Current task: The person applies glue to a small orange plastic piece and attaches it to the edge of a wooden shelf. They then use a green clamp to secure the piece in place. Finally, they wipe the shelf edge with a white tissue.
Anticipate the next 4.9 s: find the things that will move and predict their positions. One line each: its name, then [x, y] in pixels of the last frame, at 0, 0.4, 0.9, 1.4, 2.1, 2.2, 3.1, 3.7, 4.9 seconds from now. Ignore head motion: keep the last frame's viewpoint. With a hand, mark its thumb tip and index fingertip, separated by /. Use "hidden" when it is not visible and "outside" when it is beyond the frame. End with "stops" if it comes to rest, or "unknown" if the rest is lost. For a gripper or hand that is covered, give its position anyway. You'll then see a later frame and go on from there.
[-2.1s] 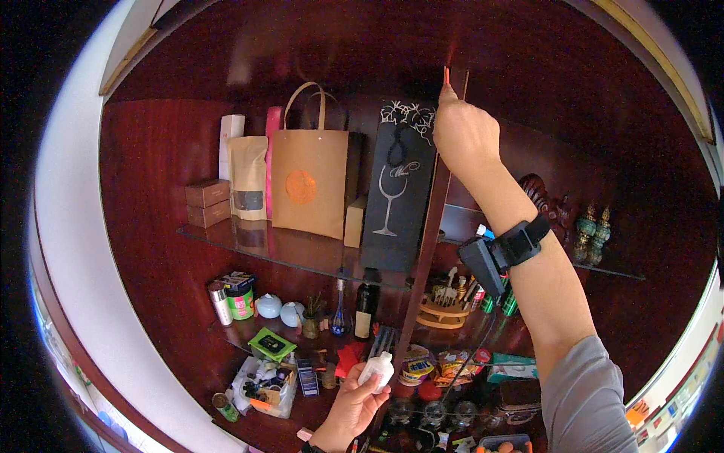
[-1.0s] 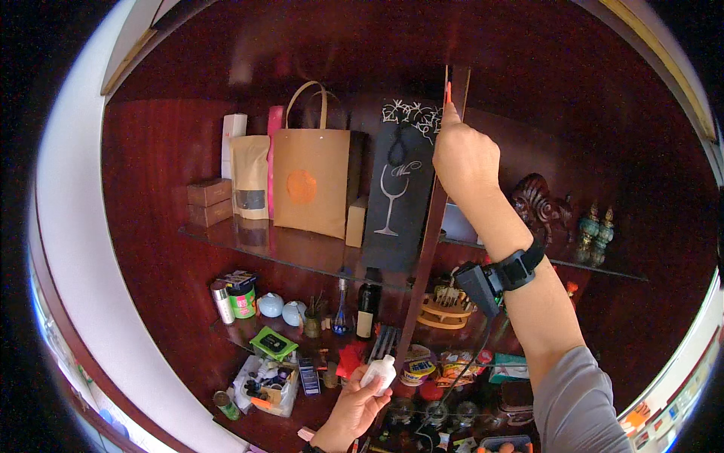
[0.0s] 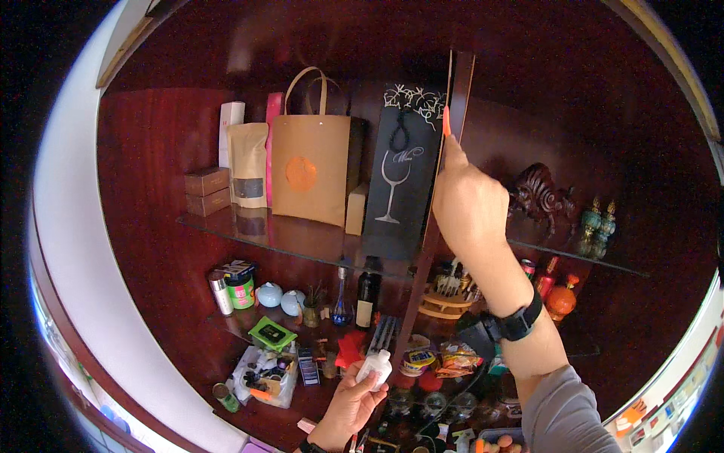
orange plastic spatula: [447, 125] [451, 110] [443, 140] [463, 134] [469, 129] [465, 129] [437, 161] [429, 191] [446, 138]
left hand: [373, 373]/[370, 363] [374, 376]/[373, 366] [373, 381]/[370, 369] stops
right hand: [452, 177]/[456, 144] [453, 151]/[457, 126] [442, 194]/[448, 157] [470, 170]/[474, 139] [483, 156]/[480, 132] [479, 153]/[476, 130] [432, 216]/[435, 175] [434, 239]/[437, 204] [447, 182]/[453, 150]

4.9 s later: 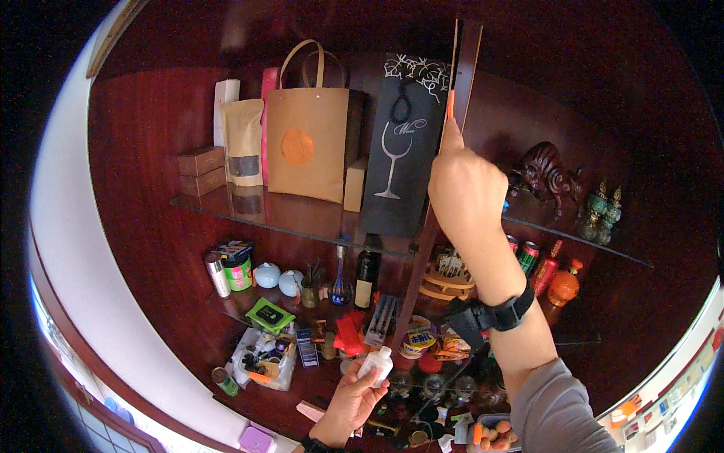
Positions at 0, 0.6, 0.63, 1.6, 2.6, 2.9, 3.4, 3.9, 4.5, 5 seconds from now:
orange plastic spatula: [450, 109] [439, 140] [438, 147] [439, 351] [503, 273] [543, 77] [504, 139] [467, 312] [477, 313] [500, 308]
small white glue bottle: [376, 366] [376, 367] [376, 367] [359, 356] [365, 361] [375, 359] [364, 327] [367, 306] [392, 305] [433, 292]
left hand: [375, 370]/[372, 359] [376, 371]/[373, 359] [376, 371]/[373, 359] [358, 362]/[353, 347] [359, 366]/[363, 347] [366, 365]/[373, 345] [359, 336]/[360, 314] [374, 308]/[371, 290] [402, 311]/[397, 291] [442, 305]/[438, 283]
right hand: [451, 155]/[458, 122] [431, 201]/[439, 163] [431, 208]/[437, 170] [472, 357]/[451, 349] [536, 296]/[524, 282] [570, 109]/[562, 94] [544, 150]/[528, 140] [505, 299]/[483, 306] [510, 303]/[486, 306] [531, 301]/[511, 302]

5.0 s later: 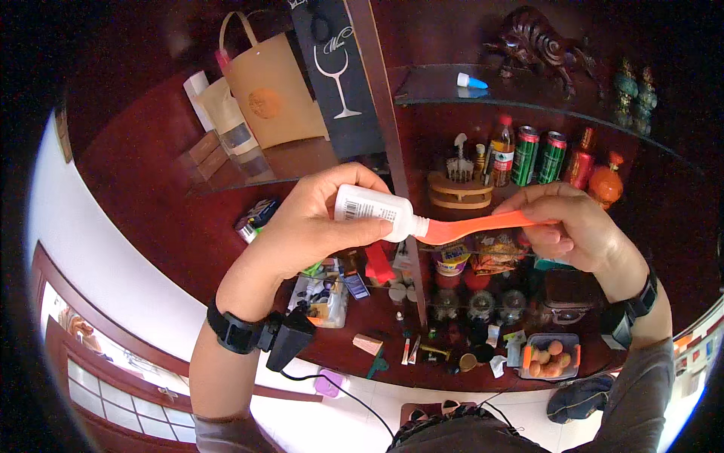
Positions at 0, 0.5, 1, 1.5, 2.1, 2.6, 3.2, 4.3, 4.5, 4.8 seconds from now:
orange plastic spatula: [486, 223] [493, 226] [490, 223] [483, 230] [482, 228] [483, 230] [480, 216] [445, 188] [430, 172] [413, 156]
small white glue bottle: [377, 214] [389, 215] [384, 212] [379, 214] [375, 210] [376, 211] [364, 218] [360, 228] [360, 231] [344, 216]
left hand: [389, 229]/[385, 202] [400, 233]/[396, 203] [395, 225]/[392, 198] [395, 235]/[391, 206] [390, 232]/[388, 201] [389, 232]/[389, 201] [375, 234]/[367, 202] [375, 237]/[372, 208] [375, 239]/[372, 211] [353, 217]/[352, 198]
right hand: [530, 212]/[502, 213] [536, 214]/[506, 217] [536, 212]/[505, 214] [529, 215]/[498, 221] [526, 212]/[496, 220] [526, 216]/[497, 221] [528, 208]/[495, 206] [503, 196]/[470, 188] [490, 182]/[455, 173] [474, 170]/[440, 161]

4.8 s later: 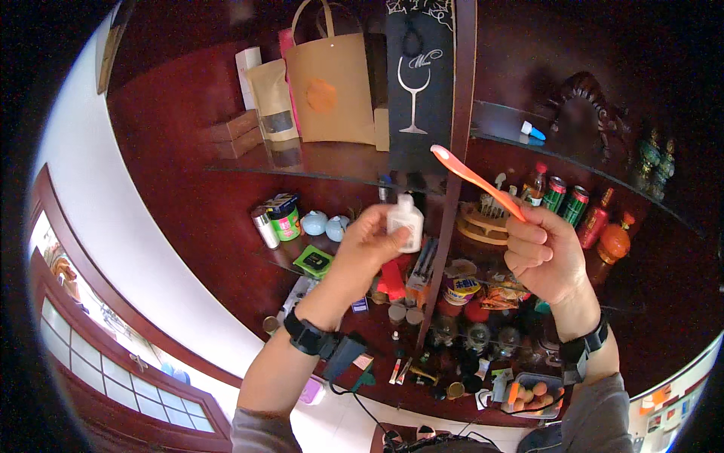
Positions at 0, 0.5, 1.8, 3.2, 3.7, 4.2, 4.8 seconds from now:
orange plastic spatula: [483, 185] [467, 211] [412, 37] outside outside outside outside
small white glue bottle: [405, 224] [353, 156] [367, 154] stops
left hand: [406, 228]/[405, 209] [357, 157]/[345, 152] [410, 46]/[422, 69] outside outside outside outside
right hand: [532, 208]/[505, 194] [506, 234]/[489, 227] [509, 33]/[503, 36] outside stops

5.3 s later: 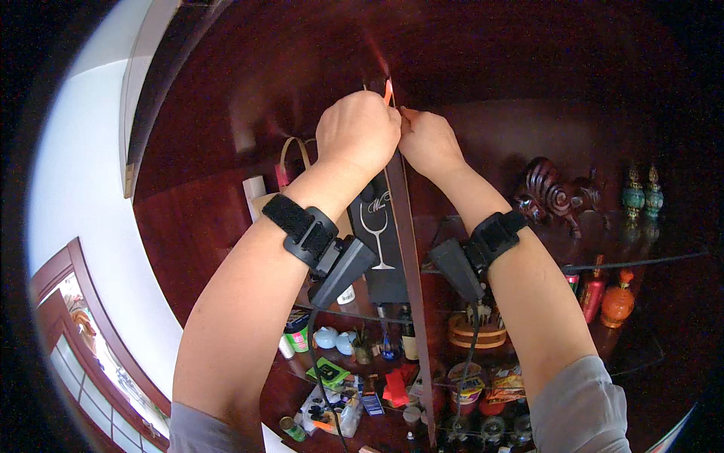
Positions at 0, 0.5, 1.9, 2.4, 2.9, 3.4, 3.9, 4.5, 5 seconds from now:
orange plastic spatula: [388, 95] [388, 111] [390, 96] [388, 99] [392, 122] [394, 127] [396, 134] [393, 138] [392, 141]
left hand: [387, 112]/[373, 122] [384, 125]/[373, 134] [389, 124]/[386, 111] [382, 103]/[373, 114] [382, 137]/[384, 132] [388, 168]/[384, 144] [392, 186]/[389, 151] [392, 165]/[385, 146] [384, 166]/[385, 149]
right hand: [398, 118]/[403, 116] [408, 139]/[413, 130] [400, 132]/[405, 124] [400, 130]/[404, 121] [402, 134]/[407, 118] [421, 153]/[422, 129] [428, 174]/[425, 151] [427, 189]/[421, 162] [405, 196]/[411, 161]

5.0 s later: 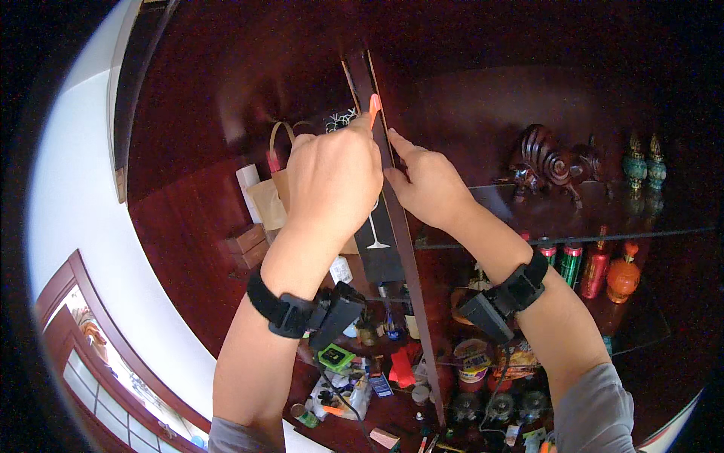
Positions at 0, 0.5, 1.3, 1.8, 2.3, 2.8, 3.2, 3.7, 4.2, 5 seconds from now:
orange plastic spatula: [372, 113] [353, 130] [465, 256] [521, 217] [510, 207] [512, 225] [506, 238] hidden hidden hidden
left hand: [367, 140]/[368, 122] [350, 159]/[353, 129] [463, 287]/[459, 260] [511, 227]/[511, 210] [492, 218]/[500, 221] [492, 234]/[498, 221] [472, 238]/[475, 214] [331, 406]/[329, 397] outside outside
right hand: [394, 170]/[398, 134] [397, 173]/[395, 131] [500, 342]/[494, 312] [541, 372]/[542, 344] [526, 381]/[525, 353] [519, 392]/[521, 361] [512, 403]/[511, 371] [464, 406]/[455, 412] outside outside

